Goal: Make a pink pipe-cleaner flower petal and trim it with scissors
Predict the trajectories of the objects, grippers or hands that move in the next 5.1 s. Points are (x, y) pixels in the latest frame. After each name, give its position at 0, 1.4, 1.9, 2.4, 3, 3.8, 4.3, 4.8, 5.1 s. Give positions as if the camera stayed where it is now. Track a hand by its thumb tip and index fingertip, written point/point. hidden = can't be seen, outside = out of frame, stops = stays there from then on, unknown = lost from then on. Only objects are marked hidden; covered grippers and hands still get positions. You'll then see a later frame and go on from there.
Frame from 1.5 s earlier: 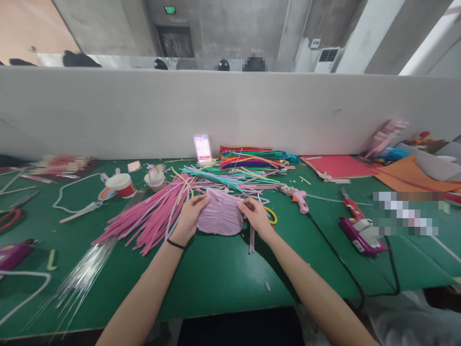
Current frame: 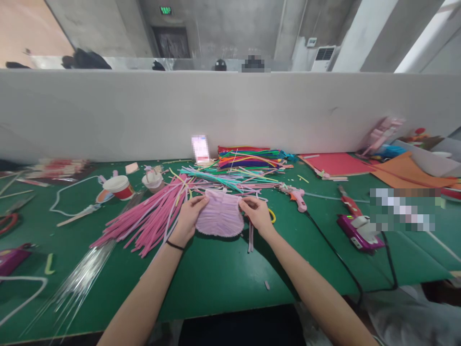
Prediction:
light pink pipe-cleaner petal: (220, 214) (221, 214) (221, 219) (227, 219) (225, 222) (225, 238) (220, 244) stops
left hand: (210, 199)/(209, 198) (211, 200)/(209, 200) (212, 199)/(212, 202) (221, 207)/(221, 205) (221, 210)/(221, 208) (226, 220)/(228, 220) (224, 214)/(224, 213) (222, 214)/(222, 217) (220, 213)/(220, 214)
right hand: (239, 203)/(240, 205) (241, 200)/(240, 204) (239, 200)/(240, 209) (244, 197)/(243, 206) (240, 199)/(239, 207) (238, 204)/(235, 203) (230, 213)/(228, 216) (224, 224)/(224, 217) (225, 228)/(225, 225)

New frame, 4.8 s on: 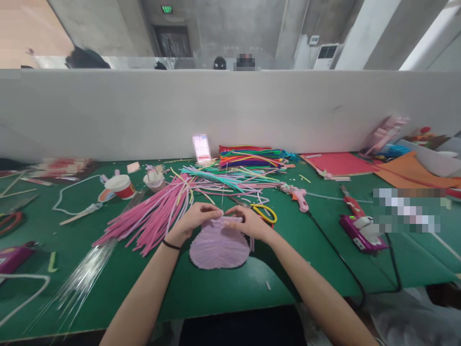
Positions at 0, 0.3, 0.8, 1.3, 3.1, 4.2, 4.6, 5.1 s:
light pink pipe-cleaner petal: (220, 244) (219, 242) (221, 242) (224, 209) (197, 202) (189, 203) stops
scissors with red and yellow handles: (258, 210) (258, 210) (258, 210) (258, 210) (258, 210) (252, 208) (255, 199) (255, 203)
left hand: (223, 214)/(222, 217) (221, 213)/(221, 213) (222, 213)/(221, 214) (195, 187)/(213, 196) (189, 199)/(202, 187) (182, 197)/(191, 182) (177, 196)/(186, 182) (181, 195)/(192, 179)
right hand: (225, 224)/(225, 217) (226, 227)/(226, 225) (226, 226)/(226, 223) (241, 201)/(241, 197) (228, 226)/(220, 207) (257, 214)/(260, 211) (259, 207)/(263, 204) (254, 208)/(256, 207)

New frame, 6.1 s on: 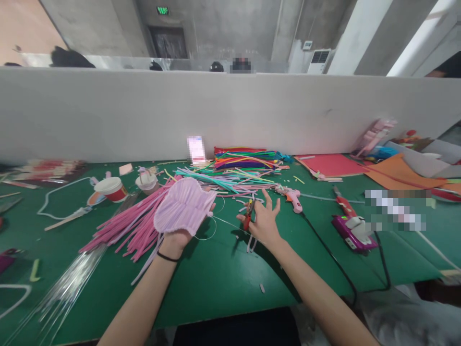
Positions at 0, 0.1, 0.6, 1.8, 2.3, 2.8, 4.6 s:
light pink pipe-cleaner petal: (184, 207) (184, 207) (186, 207) hidden hidden hidden (208, 218)
right hand: (244, 214)/(246, 208) (243, 215)/(243, 201) (238, 221)/(250, 202) (246, 217)/(250, 205) (245, 217)/(250, 206) (246, 216)/(250, 206) (239, 210)/(238, 218)

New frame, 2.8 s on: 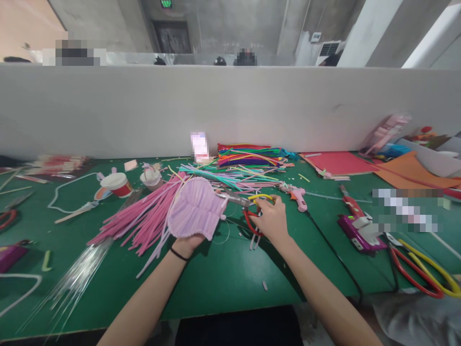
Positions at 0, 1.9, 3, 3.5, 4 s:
light pink pipe-cleaner petal: hidden (211, 214) (216, 198) stops
right hand: (250, 213)/(253, 203) (242, 207)/(241, 215) (242, 209)/(242, 216) (244, 209)/(243, 216) (242, 213)/(244, 218)

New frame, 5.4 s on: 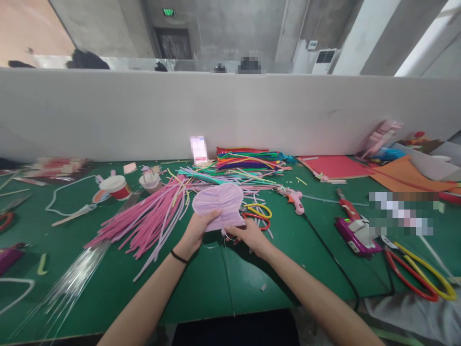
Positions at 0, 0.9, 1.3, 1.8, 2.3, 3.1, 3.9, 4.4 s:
light pink pipe-cleaner petal: (219, 206) (235, 192) (239, 195) (243, 196) (244, 196) (246, 196) (236, 203) (235, 206)
left hand: (222, 210)/(220, 201) (235, 219)/(234, 219) (238, 225)/(235, 227) (238, 225)/(233, 231) (238, 225)/(230, 231) (220, 205)/(232, 211) (224, 211)/(227, 210) (224, 213)/(226, 209)
right hand: (225, 228)/(225, 230) (235, 214)/(234, 211) (236, 215)/(235, 211) (236, 218)/(235, 215) (236, 212)/(237, 211) (238, 212)/(239, 213) (232, 224)/(232, 222) (230, 228)/(231, 223)

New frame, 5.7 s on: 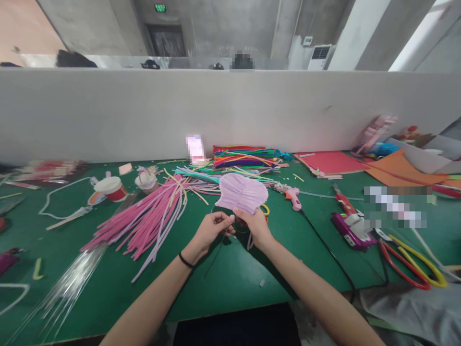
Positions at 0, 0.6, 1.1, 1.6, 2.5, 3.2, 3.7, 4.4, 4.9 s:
light pink pipe-cleaner petal: (241, 194) (242, 198) (239, 195) (241, 193) (239, 197) (239, 195) (233, 194) (200, 185) (198, 180)
left hand: (236, 218)/(232, 225) (236, 220)/(232, 227) (233, 219)/(229, 225) (232, 217)/(231, 220) (236, 219)/(230, 226) (234, 218)/(232, 223) (227, 212)/(226, 211) (201, 199)/(201, 199) (209, 203)/(204, 194)
right hand: (235, 209)/(238, 213) (240, 205)/(239, 200) (232, 215)/(232, 214) (232, 212)/(232, 210) (232, 213)/(233, 212) (232, 212)/(232, 209) (233, 209)/(229, 210) (238, 204)/(236, 201) (220, 219)/(219, 211)

